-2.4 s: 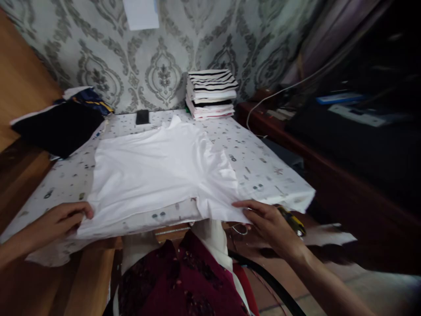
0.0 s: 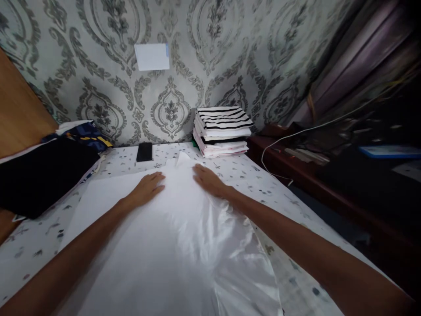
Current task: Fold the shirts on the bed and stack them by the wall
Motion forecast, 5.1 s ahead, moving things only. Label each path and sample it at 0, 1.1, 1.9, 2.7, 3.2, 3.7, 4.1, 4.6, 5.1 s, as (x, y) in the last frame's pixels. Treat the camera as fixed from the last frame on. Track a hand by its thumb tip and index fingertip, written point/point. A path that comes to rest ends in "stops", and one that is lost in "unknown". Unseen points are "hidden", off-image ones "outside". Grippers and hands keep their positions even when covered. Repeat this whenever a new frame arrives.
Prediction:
white T-shirt: (170, 233) (164, 238) (163, 258) (156, 234) (154, 234) (152, 249) (157, 247) (155, 256) (156, 259)
left hand: (163, 184)/(165, 177) (121, 201)/(117, 188) (110, 288)/(115, 243) (103, 185)/(104, 178) (96, 181)/(96, 181) (85, 215)/(92, 215) (93, 216)/(96, 209) stops
right hand: (193, 177)/(190, 170) (181, 193)/(181, 182) (266, 296)/(246, 264) (181, 155)/(182, 155) (185, 147)/(186, 148) (213, 215)/(210, 218) (213, 178)/(210, 180) (196, 186)/(199, 184) (212, 210)/(195, 212)

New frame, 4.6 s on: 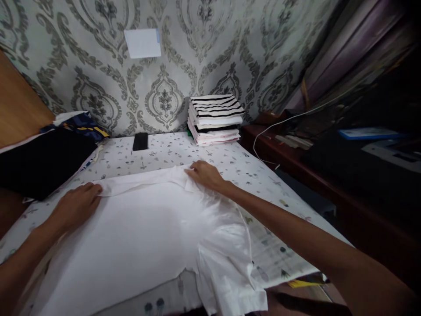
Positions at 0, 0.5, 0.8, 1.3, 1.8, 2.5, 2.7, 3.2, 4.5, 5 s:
left hand: (98, 193)/(100, 193) (97, 195)/(100, 193) (110, 197)/(115, 187) (168, 191)/(172, 179) (126, 200)/(131, 194) (180, 203)/(179, 188) (166, 196)/(177, 193) (159, 208)/(167, 209) (83, 202)/(92, 200) (122, 185)/(125, 176)
right hand: (188, 170)/(192, 169) (200, 189)/(185, 191) (205, 196)/(191, 196) (206, 191)/(200, 195) (202, 196)/(198, 198) (202, 197)/(202, 201) (205, 188)/(199, 191) (203, 189)/(197, 191) (160, 198)/(154, 191) (159, 200)/(151, 193)

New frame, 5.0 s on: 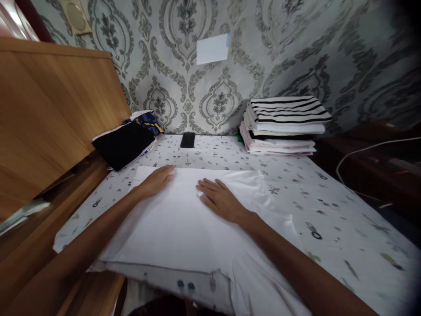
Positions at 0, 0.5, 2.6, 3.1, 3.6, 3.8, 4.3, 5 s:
white T-shirt: (194, 218) (195, 220) (182, 196) (186, 196) (196, 195) (191, 198) (197, 198) (196, 198)
left hand: (171, 174)/(173, 167) (152, 169)/(148, 162) unknown
right hand: (201, 196)/(194, 188) (229, 180)/(230, 171) (274, 191)/(268, 192) (299, 224)/(290, 215) (297, 229)/(288, 218) (297, 228)/(290, 218) (302, 231)/(292, 218) (305, 231)/(291, 221)

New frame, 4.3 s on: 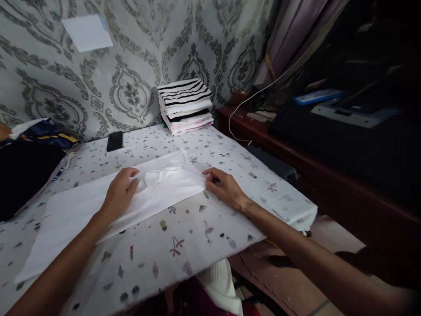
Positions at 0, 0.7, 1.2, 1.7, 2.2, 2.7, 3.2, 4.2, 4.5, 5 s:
white T-shirt: (122, 200) (124, 200) (124, 197) (125, 195) (129, 197) (132, 195) (128, 197) (133, 194) stops
left hand: (136, 178)/(139, 173) (138, 175)/(138, 176) (163, 180)/(166, 172) (163, 180)/(165, 172) (101, 176)/(108, 175) (71, 223)/(79, 208) (37, 232)/(34, 235) (37, 215)/(47, 217) (38, 209)/(49, 200) (57, 203)/(61, 193)
right hand: (208, 183)/(202, 177) (209, 182)/(202, 179) (221, 173)/(214, 170) (211, 184)/(212, 186) (200, 181)/(199, 181) (135, 203)/(130, 191) (135, 204)/(129, 191) (120, 185)/(121, 190) (109, 190)/(108, 189) (88, 217)/(95, 197)

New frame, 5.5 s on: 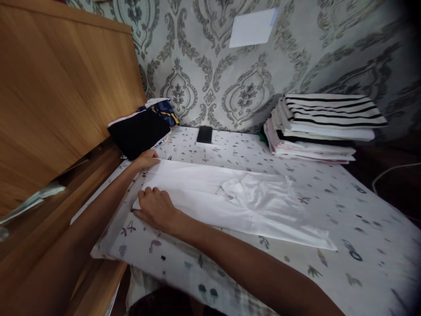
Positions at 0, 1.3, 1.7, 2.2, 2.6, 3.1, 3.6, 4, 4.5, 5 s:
white T-shirt: (220, 197) (243, 199) (243, 199) (248, 202) (246, 203) (237, 199) (243, 200) (245, 202) (239, 199) (236, 200)
left hand: (158, 161)/(157, 159) (222, 161)/(217, 164) (219, 166)/(217, 166) (221, 176)/(222, 173) (218, 186)/(218, 174) (191, 162)/(194, 158) (195, 226)/(199, 209) (180, 222)/(190, 227) (192, 165)/(193, 163) (199, 166)/(196, 164)
right hand: (135, 209)/(141, 200) (226, 219)/(218, 204) (225, 219)/(215, 199) (226, 220)/(218, 209) (234, 203)/(224, 193) (204, 180)/(208, 169) stops

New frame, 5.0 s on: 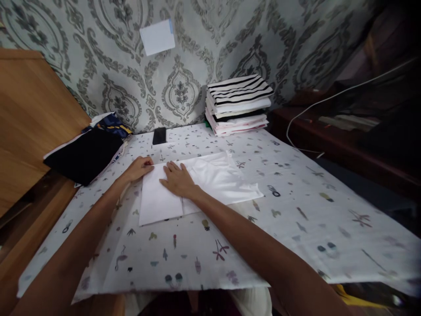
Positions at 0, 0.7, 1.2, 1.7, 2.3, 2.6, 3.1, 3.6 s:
white T-shirt: (194, 186) (195, 185) (195, 185) (195, 186) (195, 186) (194, 188) (204, 181) (214, 177)
left hand: (154, 168)/(152, 167) (154, 166)/(149, 164) (153, 166)/(150, 166) (149, 166)/(143, 167) (143, 212)/(142, 207) (149, 189)/(140, 194) (190, 150)/(185, 154) (237, 172)/(230, 159)
right hand: (160, 179)/(163, 168) (160, 179)/(163, 168) (160, 179)/(163, 168) (160, 179)/(163, 168) (160, 180)/(161, 170) (168, 166)/(165, 161) (214, 151)/(191, 151) (249, 149)/(217, 148)

